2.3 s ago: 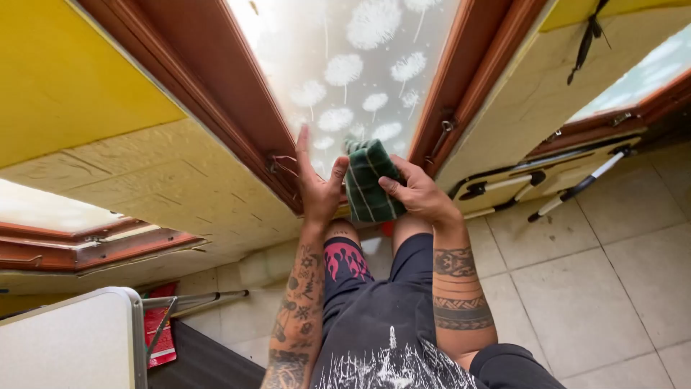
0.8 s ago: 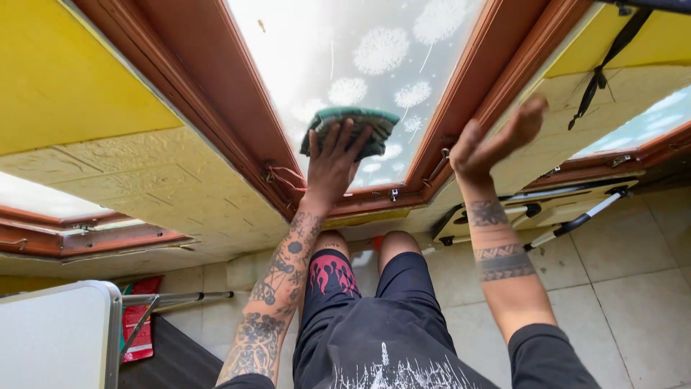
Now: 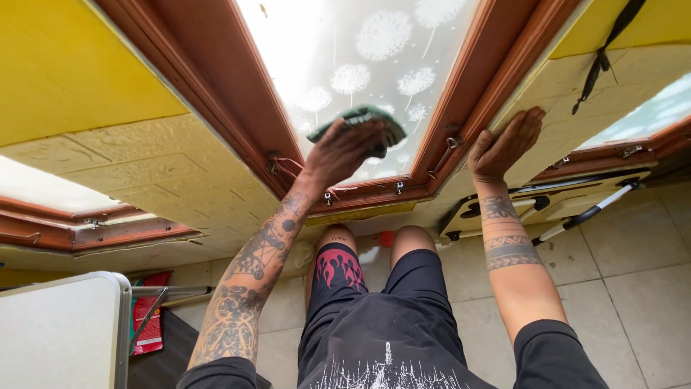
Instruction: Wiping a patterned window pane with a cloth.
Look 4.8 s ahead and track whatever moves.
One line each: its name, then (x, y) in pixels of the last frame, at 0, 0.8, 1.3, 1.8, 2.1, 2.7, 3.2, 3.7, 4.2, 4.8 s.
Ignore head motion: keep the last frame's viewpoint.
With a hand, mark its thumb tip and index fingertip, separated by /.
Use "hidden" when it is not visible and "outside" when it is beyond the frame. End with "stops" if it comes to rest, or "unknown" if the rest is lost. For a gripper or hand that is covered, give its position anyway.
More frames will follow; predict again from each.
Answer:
green plaid cloth: (361, 128) (359, 160) (351, 112) (358, 156) (359, 133) (360, 149) (358, 108) (356, 162) (366, 127) (360, 162)
left hand: (374, 150)/(389, 132) (372, 185)/(377, 158) (375, 139)/(361, 108) (374, 182)/(371, 152) (380, 169)/(372, 128) (355, 157)/(376, 144) (370, 122)/(367, 100) (352, 168)/(369, 157) (379, 145)/(376, 121) (353, 173)/(373, 156)

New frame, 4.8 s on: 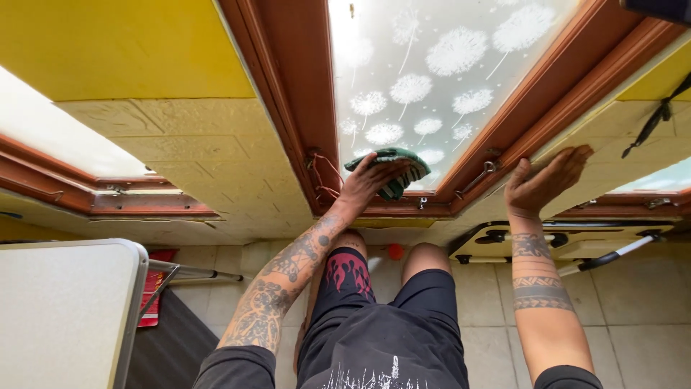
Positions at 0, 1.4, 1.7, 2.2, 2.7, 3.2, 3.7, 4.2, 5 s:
green plaid cloth: (390, 170) (392, 123) (419, 156) (396, 157) (406, 157) (401, 143) (403, 178) (421, 138) (405, 195)
left hand: (380, 179)/(404, 165) (420, 150)/(399, 115) (419, 175)/(435, 153) (391, 176)/(407, 153) (403, 166)/(421, 151) (420, 166)/(414, 134) (409, 204)/(416, 173) (432, 163)/(438, 129) (417, 219)/(408, 188)
right hand: (527, 160)/(572, 146) (555, 164)/(609, 162) (557, 166)/(611, 161) (548, 161)/(602, 156) (549, 167)/(603, 162) (552, 168)/(606, 165) (553, 170)/(609, 166) (549, 172)/(602, 169) (526, 198)/(557, 188)

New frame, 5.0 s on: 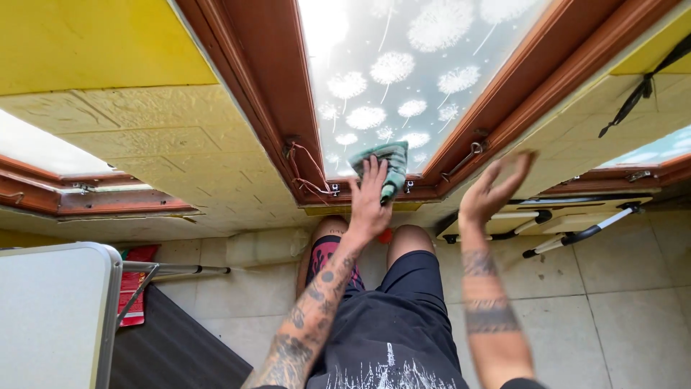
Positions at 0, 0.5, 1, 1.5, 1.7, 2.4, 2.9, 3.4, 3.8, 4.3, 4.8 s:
green plaid cloth: (381, 169) (369, 184) (370, 189) (389, 188) (397, 184) (400, 195) (369, 185) (367, 110) (377, 156) (362, 84) (373, 147)
left hand: (395, 193)/(384, 161) (362, 186)/(385, 182) (356, 188)/(379, 179) (376, 197)/(365, 166) (388, 214)/(394, 173) (355, 186)/(354, 205) (365, 178)/(375, 177) (392, 125)/(390, 99) (399, 180)/(403, 155) (390, 106)/(389, 70) (381, 163)/(397, 145)
right hand: (501, 162)/(531, 151) (373, 217)/(395, 172) (367, 218)/(387, 177) (397, 203)/(399, 183) (410, 207)/(413, 174) (415, 195)/(414, 178) (465, 187)/(444, 184) (568, 128)/(608, 122) (563, 132)/(607, 126) (397, 155)/(422, 131) (410, 161)/(421, 134)

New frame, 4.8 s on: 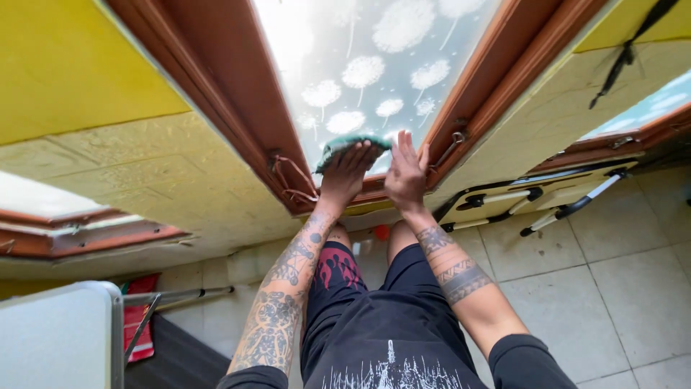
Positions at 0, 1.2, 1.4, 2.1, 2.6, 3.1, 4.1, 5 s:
green plaid cloth: (352, 152) (346, 167) (351, 148) (347, 157) (343, 136) (365, 142) (386, 129) (379, 136)
left hand: (362, 166)/(375, 147) (365, 186)/(367, 162) (376, 172)/(379, 147) (351, 168)/(371, 155) (355, 148)/(363, 127) (368, 152)/(391, 134) (394, 140)/(414, 122) (392, 154)/(413, 133)
right hand: (389, 161)/(395, 133) (502, 124)/(535, 103) (505, 124)/(538, 104) (505, 125)/(539, 107) (502, 122)/(534, 102) (504, 125)/(537, 106) (507, 127)/(542, 108) (428, 176)/(439, 157)

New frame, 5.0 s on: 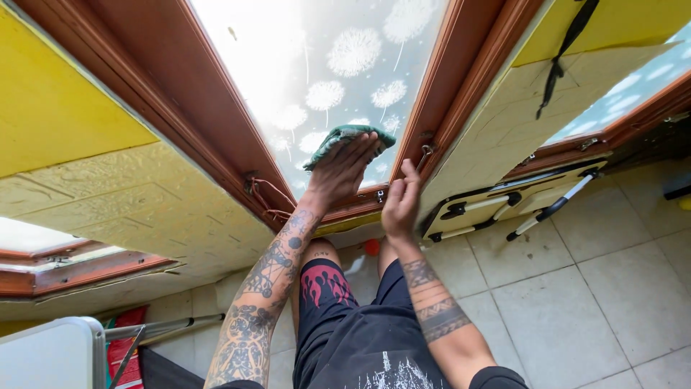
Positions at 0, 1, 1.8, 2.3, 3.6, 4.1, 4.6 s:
green plaid cloth: (349, 145) (336, 167) (341, 143) (357, 141) (356, 172) (352, 175) (362, 190)
left hand: (363, 160)/(380, 139) (236, 134)/(191, 107) (192, 172)/(142, 167) (190, 175)/(141, 167) (192, 182)/(147, 176) (171, 172)/(116, 168) (176, 169)/(126, 157)
right hand: (400, 179)/(409, 160) (328, 178)/(354, 160) (320, 157)/(359, 139) (332, 151)/(371, 137) (346, 162)/(363, 153) (347, 172)/(353, 163) (357, 188)/(360, 179)

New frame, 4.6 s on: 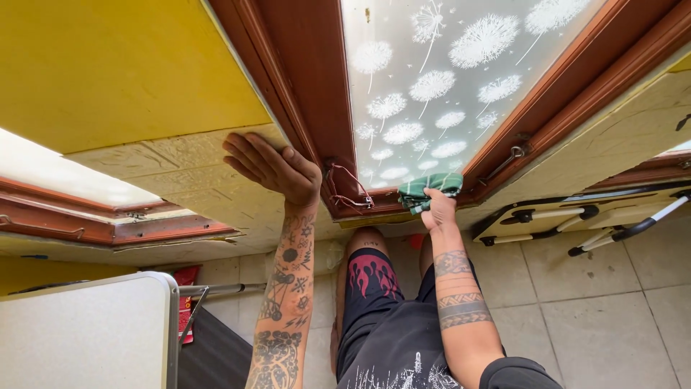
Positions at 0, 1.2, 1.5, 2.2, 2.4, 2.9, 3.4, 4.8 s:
green plaid cloth: (430, 189) (375, 170) (438, 153) (372, 169) (416, 157) (412, 152) (445, 136) (434, 156)
left hand: (283, 149)/(245, 133) (285, 153)/(250, 137) (287, 155)/(254, 139) (287, 157)/(255, 140) (288, 157)/(256, 141) (284, 157)/(254, 142) (283, 156)/(253, 142) (380, 128)/(376, 101)
right hand: (425, 186)/(429, 177) (361, 189)/(373, 150) (408, 165)/(445, 137) (350, 185)/(381, 152) (390, 174)/(428, 141) (389, 171)/(430, 137) (416, 155)/(462, 121) (411, 168)/(454, 139)

